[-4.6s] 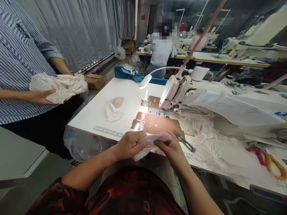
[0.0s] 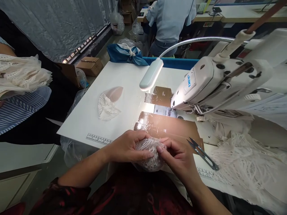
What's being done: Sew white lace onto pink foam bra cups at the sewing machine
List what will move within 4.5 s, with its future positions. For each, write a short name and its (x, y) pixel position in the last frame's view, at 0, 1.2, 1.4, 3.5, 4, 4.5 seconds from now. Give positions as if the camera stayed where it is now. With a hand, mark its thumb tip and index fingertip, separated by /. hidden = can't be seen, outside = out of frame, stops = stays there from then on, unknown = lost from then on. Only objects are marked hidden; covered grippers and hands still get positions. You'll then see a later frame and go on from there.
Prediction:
pink foam bra cup with white lace: (150, 154) (151, 159) (154, 160) hidden (164, 170) (161, 160)
left hand: (153, 156)/(152, 146) (161, 145)/(156, 147) (162, 148)/(156, 151) unknown
right hand: (158, 147)/(159, 153) (165, 145)/(162, 145) (161, 147)/(164, 152) unknown

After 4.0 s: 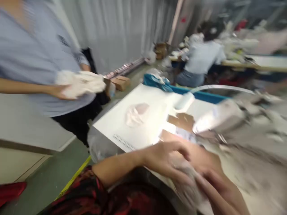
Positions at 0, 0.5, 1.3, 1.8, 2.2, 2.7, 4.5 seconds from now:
pink foam bra cup with white lace: (186, 182) (186, 172) (179, 135) (178, 144) (179, 135) (179, 132) (141, 114)
left hand: (193, 186)/(190, 160) (191, 172)/(185, 172) (191, 152)/(186, 154) (191, 146)/(191, 146) (191, 141)/(193, 140) (189, 138)/(190, 136) (154, 135)/(156, 125)
right hand: (193, 174)/(189, 178) (192, 169)/(197, 180) (205, 154)/(196, 152) (200, 159)/(189, 152) (199, 154)/(189, 144) (200, 157)/(189, 144) (227, 197)/(212, 184)

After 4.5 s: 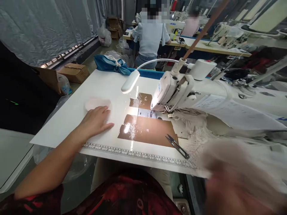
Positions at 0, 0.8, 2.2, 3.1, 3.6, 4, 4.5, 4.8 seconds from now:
pink foam bra cup with white lace: (97, 106) (90, 109) stops
pink foam bra cup with white lace: (240, 166) (150, 153) (142, 147) (145, 144) (136, 127) (139, 117) (140, 114) (140, 112)
left hand: (117, 125)/(117, 113) (140, 158)/(141, 124) (144, 148)/(138, 144) (150, 132)/(144, 136) (136, 113)/(134, 118) (151, 127)/(147, 129) (149, 120)/(152, 117) (148, 118)/(152, 115)
right hand: (172, 153)/(164, 147) (146, 152)/(147, 151) (147, 141)/(148, 144) (150, 132)/(152, 137) (162, 126)/(159, 125) (154, 129)/(150, 129) (158, 127)/(150, 120) (158, 127)/(150, 120)

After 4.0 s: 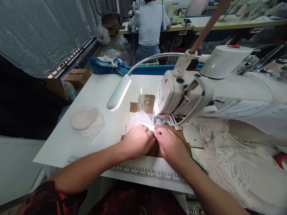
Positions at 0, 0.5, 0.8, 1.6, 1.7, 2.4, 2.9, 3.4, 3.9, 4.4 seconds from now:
pink foam bra cup with white lace: (140, 125) (142, 120) (141, 119) (138, 149) (138, 151) (138, 148) (142, 148) (140, 139) (138, 133) (136, 132)
left hand: (154, 137)/(150, 139) (151, 128)/(155, 124) (150, 126)/(155, 121) (142, 139)/(150, 138) (143, 133)/(150, 129) (141, 124)/(143, 121) (150, 137)/(155, 131) (147, 129)/(154, 123) (146, 136)/(149, 132) (147, 137)/(145, 136)
right hand: (159, 138)/(154, 138) (164, 135)/(153, 127) (164, 136)/(154, 127) (162, 139)/(152, 134) (160, 141)/(151, 137) (158, 141)/(153, 141) (163, 137)/(155, 132) (160, 133)/(154, 128) (166, 136)/(157, 131) (162, 139)/(154, 136)

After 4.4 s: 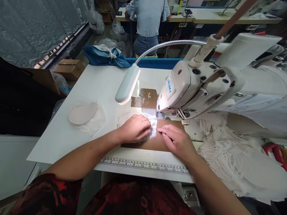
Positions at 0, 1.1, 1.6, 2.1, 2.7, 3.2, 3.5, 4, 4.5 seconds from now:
pink foam bra cup with white lace: (139, 127) (140, 130) (139, 127) (139, 127) (140, 129) (141, 127) (139, 120) (138, 112) (138, 111)
left hand: (151, 131)/(148, 131) (150, 129)/(149, 131) (151, 137)/(156, 135) (152, 137)/(158, 134) (152, 132)/(157, 128) (147, 130)/(156, 123) (147, 123)/(156, 118) (150, 122)/(157, 121) (149, 117)/(156, 115)
right hand: (165, 134)/(157, 131) (163, 140)/(156, 138) (168, 145)/(158, 138) (169, 145)/(158, 139) (171, 143)/(159, 137) (169, 141)/(159, 138) (168, 135)/(158, 132) (166, 130)/(157, 123) (166, 127)/(157, 120)

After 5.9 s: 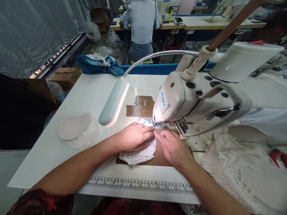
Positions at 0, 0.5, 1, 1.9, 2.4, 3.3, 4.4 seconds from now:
pink foam bra cup with white lace: (138, 144) (139, 135) (140, 129) (139, 125) stops
left hand: (149, 141)/(153, 135) (146, 137)/(154, 130) (149, 136)/(155, 130) (149, 141)/(154, 134) (149, 141)/(151, 136) (147, 141)/(144, 141) (149, 138)/(150, 135)
right hand: (163, 140)/(154, 134) (162, 137)/(154, 129) (163, 137)/(154, 130) (163, 138)/(153, 131) (163, 140)/(153, 133) (162, 144)/(153, 140) (159, 146)/(152, 144)

